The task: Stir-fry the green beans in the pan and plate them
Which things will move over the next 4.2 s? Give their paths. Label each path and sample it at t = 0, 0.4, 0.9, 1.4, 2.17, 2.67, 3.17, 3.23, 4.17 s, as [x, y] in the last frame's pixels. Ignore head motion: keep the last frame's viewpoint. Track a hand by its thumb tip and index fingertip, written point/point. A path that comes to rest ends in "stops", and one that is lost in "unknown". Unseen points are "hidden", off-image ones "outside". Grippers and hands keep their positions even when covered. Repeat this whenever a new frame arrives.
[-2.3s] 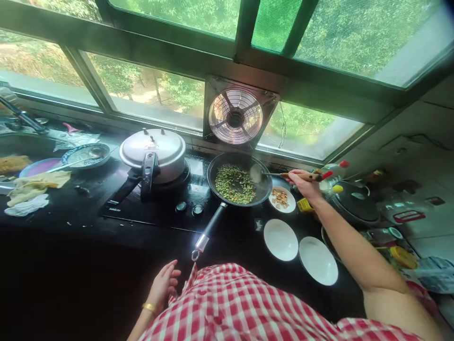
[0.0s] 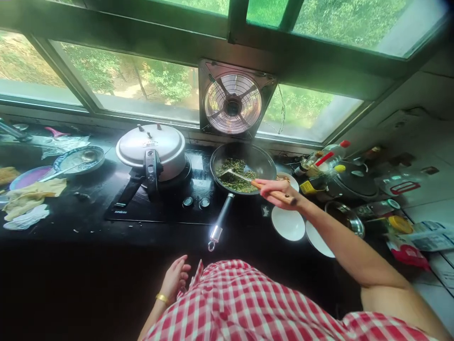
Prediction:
metal spatula with wooden handle: [253, 182] [300, 191] [289, 179] [291, 156] [291, 185] [287, 166] [291, 162] [289, 161] [277, 193]
chopped green beans: [237, 176] [242, 177] [250, 172] [245, 173] [247, 175] [238, 171] stops
left hand: [185, 259]/[187, 256] [189, 255]/[190, 252] [191, 266]/[193, 262] [199, 274]/[199, 271] [189, 248]/[191, 245] [185, 242]/[187, 239] [178, 245]/[181, 242] [178, 245]/[181, 242] [189, 234]/[191, 232]
right hand: [262, 198]/[260, 197] [321, 206]/[316, 202] [298, 184]/[293, 181] [299, 151]/[301, 151] [317, 205]/[307, 201] [290, 170]/[289, 171] [299, 156]/[302, 156] [298, 156]/[302, 156] [297, 211]/[289, 207]

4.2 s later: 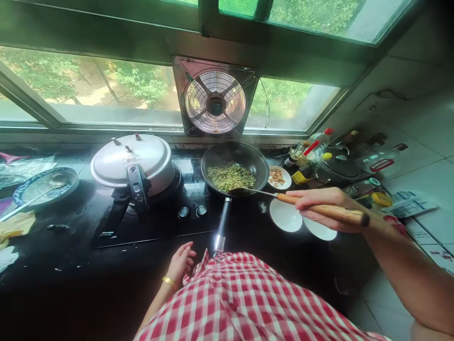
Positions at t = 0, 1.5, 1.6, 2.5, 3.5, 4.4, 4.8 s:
metal spatula with wooden handle: [277, 195] [282, 200] [269, 193] hidden [281, 159] [281, 192] [289, 159]
left hand: [190, 246]/[192, 244] [188, 253]/[191, 250] [190, 252]/[192, 249] [185, 259]/[186, 257] [194, 241]/[193, 239] [208, 211]/[202, 209] [214, 214]/[219, 220]
right hand: [300, 212]/[292, 209] [305, 218]/[294, 217] [288, 206]/[282, 205] unknown

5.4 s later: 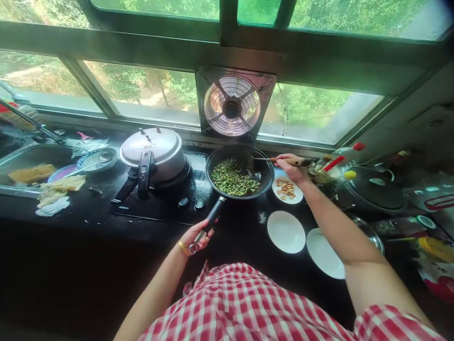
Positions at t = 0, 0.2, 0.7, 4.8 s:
metal spatula with wooden handle: [273, 159] [250, 172] [278, 192] [239, 174]
shallow white plate: [286, 232] [286, 232] [286, 232] [132, 264]
chopped green beans: [234, 178] [235, 181] [252, 184] [221, 183]
left hand: [208, 221]/[217, 220] [207, 220]/[217, 220] [262, 260]/[265, 260] [127, 278]/[122, 271]
right hand: [276, 162]/[275, 161] [258, 181]/[255, 178] [287, 208]/[282, 204] [244, 182]/[241, 181]

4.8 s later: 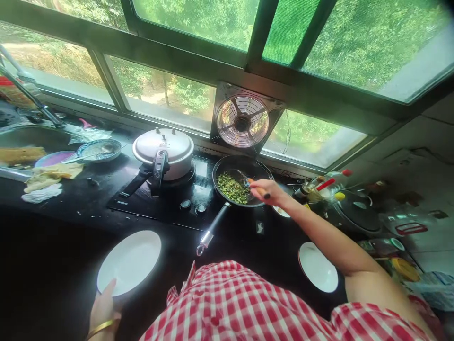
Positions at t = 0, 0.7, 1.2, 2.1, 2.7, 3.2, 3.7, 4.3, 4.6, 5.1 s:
metal spatula with wooden handle: [250, 182] [282, 187] [285, 191] [253, 201] [266, 198] [271, 192] [278, 194] [266, 198] [260, 194] [279, 200]
shallow white plate: [129, 262] [150, 246] [169, 228] [202, 187] [217, 173] [227, 173] [223, 171] [192, 192] stops
chopped green beans: [232, 189] [236, 189] [235, 189] [238, 184] [244, 167] [228, 173] [222, 172] [194, 192] stops
left hand: [121, 278]/[114, 269] [137, 258]/[131, 250] [154, 238]/[151, 229] [190, 184]/[186, 180] [209, 169]/[201, 166] [214, 169]/[214, 169] [207, 171]/[209, 169] [176, 194]/[176, 189] [179, 191]/[181, 187] [178, 192]/[180, 187]
right hand: [254, 190]/[251, 189] [290, 194]/[286, 193] [299, 184]/[296, 188] [260, 213]/[256, 209] [275, 219]/[272, 208] [290, 228]/[286, 210] [292, 218]/[290, 207] [286, 211]/[272, 198] [278, 211]/[269, 198] [298, 214]/[289, 206]

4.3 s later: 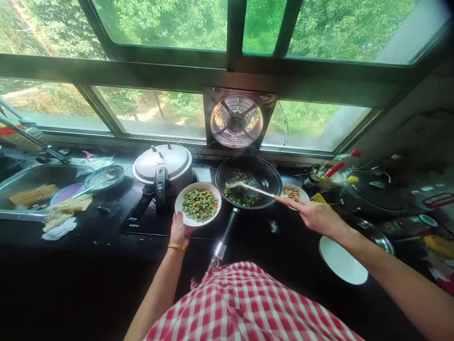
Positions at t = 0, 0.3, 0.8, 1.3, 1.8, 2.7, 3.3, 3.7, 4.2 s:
metal spatula with wooden handle: [274, 197] [267, 193] [288, 196] [261, 203] [258, 198] [284, 185] [284, 184] [262, 184] [280, 200]
shallow white plate: [198, 204] [201, 201] [200, 201] [200, 202] [208, 192] [235, 177] [234, 175] [196, 217] [242, 256]
chopped green beans: [199, 204] [203, 202] [202, 202] [201, 203] [208, 193] [235, 177] [235, 176] [197, 217] [242, 255]
left hand: [182, 210]/[182, 204] [184, 207]/[186, 202] [183, 207]/[185, 201] [183, 207]/[184, 203] [194, 193]/[192, 190] [220, 176]/[222, 177] [218, 176]/[219, 174] [178, 221]/[182, 216] [226, 248]/[227, 248]
right hand: [297, 207]/[279, 195] [289, 208]/[277, 196] [311, 208]/[299, 200] [276, 211]/[270, 206] [269, 208]/[266, 204] [312, 226]/[305, 208] [304, 214]/[301, 201] [276, 202]/[271, 196] [302, 221]/[289, 208]

